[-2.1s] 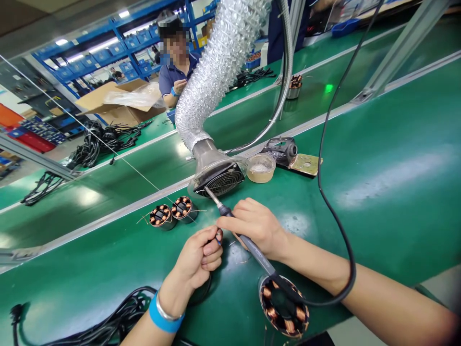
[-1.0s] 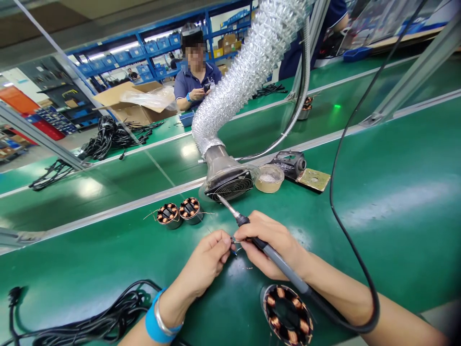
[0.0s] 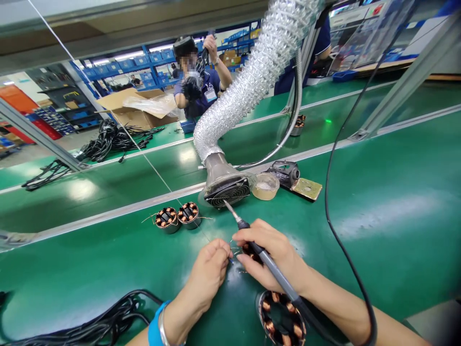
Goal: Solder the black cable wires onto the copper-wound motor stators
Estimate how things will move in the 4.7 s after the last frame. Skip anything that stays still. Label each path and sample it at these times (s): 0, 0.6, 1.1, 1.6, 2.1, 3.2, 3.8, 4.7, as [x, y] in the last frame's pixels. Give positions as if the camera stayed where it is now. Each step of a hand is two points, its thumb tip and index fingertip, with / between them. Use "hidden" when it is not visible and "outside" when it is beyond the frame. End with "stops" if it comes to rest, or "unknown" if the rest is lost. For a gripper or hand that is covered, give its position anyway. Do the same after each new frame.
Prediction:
soldering iron: [267, 259] [263, 258] [283, 254] [327, 244] [324, 246] [325, 277] [330, 275] [331, 279]
right hand: [243, 252]/[233, 241] [243, 247]/[232, 239] [257, 239]/[246, 230] [282, 238]/[276, 236] [279, 241]/[273, 237] [287, 266]/[274, 258] [291, 264]/[279, 255] [292, 267]/[279, 255]

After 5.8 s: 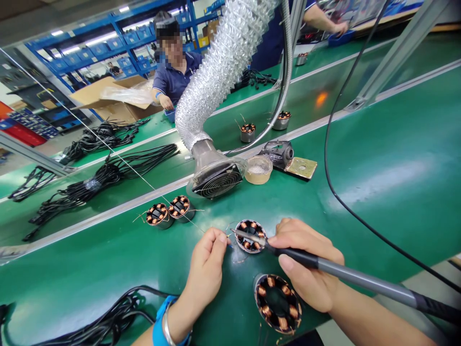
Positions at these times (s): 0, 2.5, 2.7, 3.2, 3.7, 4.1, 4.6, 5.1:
soldering iron: [328, 266] hidden hidden hidden hidden [347, 257] [337, 261] [245, 272]
coiled black cable: [115, 316] outside outside outside outside outside outside [93, 338]
bundle of black cables: [97, 182] outside outside outside outside stops
thin silver solder wire: [122, 160] hidden hidden hidden hidden [111, 158] [143, 140] [117, 127]
left hand: [224, 232]/[227, 246] outside unknown

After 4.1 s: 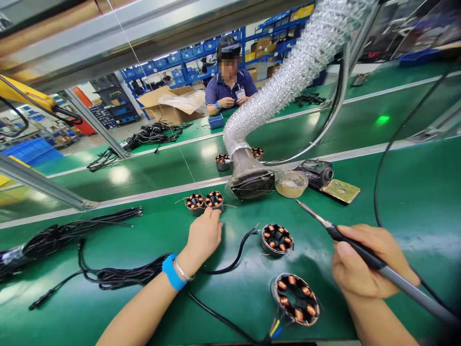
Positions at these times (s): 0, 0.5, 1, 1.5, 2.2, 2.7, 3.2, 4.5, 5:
soldering iron: [378, 266] [367, 266] [276, 255] [299, 244] [302, 248] [294, 261] [293, 260] [298, 256] [297, 254]
coiled black cable: [133, 275] [149, 272] [153, 268] [153, 267] [154, 266] [154, 266] [153, 269] hidden hidden
thin silver solder wire: [180, 149] [212, 141] [203, 130] [206, 135] [193, 143] stops
left hand: [217, 224]/[221, 217] [246, 221]/[247, 230] [254, 239]/[261, 241] [251, 234]/[258, 231] [258, 234]/[259, 232] [262, 232]/[258, 250] [267, 233]/[257, 248] unknown
right hand: [339, 237]/[341, 229] [326, 240]/[332, 224] [257, 237]/[251, 238] [276, 226]/[271, 222] [275, 231]/[274, 228] [274, 242]/[265, 237] [275, 242]/[265, 237] [279, 241]/[270, 230] [276, 239]/[269, 230]

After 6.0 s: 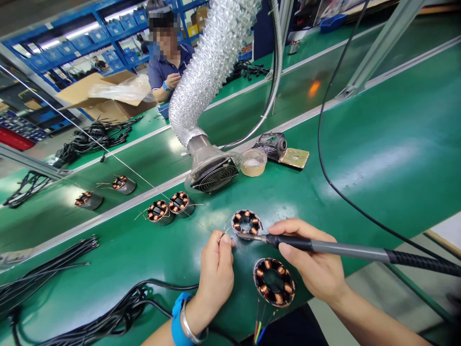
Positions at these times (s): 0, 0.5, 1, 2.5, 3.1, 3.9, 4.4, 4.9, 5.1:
soldering iron: [324, 247] [322, 259] [318, 288] [326, 282] [331, 270] [288, 231] [260, 232] stops
copper-wound motor stator: [246, 226] [246, 226] [246, 226] [246, 226] [246, 226] [246, 226] [236, 221] stops
coiled black cable: [122, 312] [123, 312] [123, 311] [126, 306] [125, 308] [122, 309] [125, 299] stops
left hand: [225, 235]/[232, 248] [227, 235]/[232, 250] [229, 235]/[230, 253] [229, 234]/[233, 249] [228, 233]/[232, 250] [227, 233]/[229, 248] [227, 234]/[226, 241] [219, 229]/[217, 238] [223, 228]/[222, 234]
right hand: [281, 239]/[271, 235] [280, 249]/[271, 245] [280, 269]/[269, 259] [287, 265]/[274, 255] [292, 253]/[280, 244] [255, 217]/[254, 215] [242, 226]/[236, 229] stops

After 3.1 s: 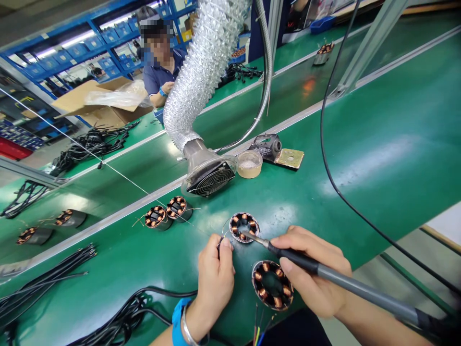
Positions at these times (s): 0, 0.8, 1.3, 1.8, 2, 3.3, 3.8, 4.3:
soldering iron: [326, 272] [283, 233] [256, 235] [258, 235] [257, 235] [266, 250] [231, 245] [186, 238]
copper-wound motor stator: [244, 229] [244, 229] [233, 224] [232, 222] [233, 221] [236, 235] [204, 233] [165, 231]
copper-wound motor stator: [272, 285] [272, 285] [272, 285] [272, 285] [272, 285] [272, 292] [230, 281] [182, 269]
coiled black cable: [122, 318] [119, 320] [123, 309] [124, 305] [123, 305] outside outside outside
coiled black cable: [119, 331] [119, 331] [119, 331] [119, 331] [119, 331] [119, 331] outside outside
thin silver solder wire: [108, 166] [108, 166] [108, 166] [108, 166] [108, 166] [85, 211] [60, 222] hidden
left hand: [226, 237]/[231, 254] [225, 237]/[227, 252] [225, 238]/[224, 245] [216, 233]/[216, 242] [221, 232]/[220, 238] [156, 248]/[174, 250] outside outside
right hand: [287, 256]/[275, 247] [252, 220]/[250, 219] [239, 229]/[233, 233] [239, 232]/[232, 232] [238, 232]/[232, 232] [260, 271]/[243, 246] unknown

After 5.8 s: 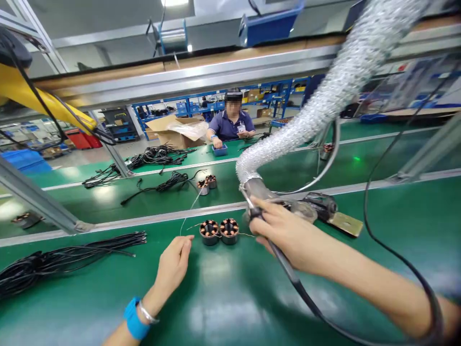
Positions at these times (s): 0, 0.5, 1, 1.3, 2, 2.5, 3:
soldering iron: [275, 250] [330, 276] [372, 285] [361, 252] [361, 209] [352, 220] [352, 220]
copper-wound motor stator: [229, 231] [237, 242] [275, 279] stops
thin silver solder wire: [198, 195] [217, 183] stops
left hand: [187, 242]/[193, 240] [236, 239]/[241, 241] [230, 267]/[229, 240] [262, 279]/[256, 270] [251, 256]/[259, 255] [252, 258]/[254, 264] [260, 255]/[249, 265]
right hand: [261, 234]/[254, 237] [296, 262]/[295, 268] [330, 265]/[325, 265] [336, 243]/[324, 231] [337, 207]/[337, 207] [326, 235]/[334, 224] [279, 302]/[253, 252]

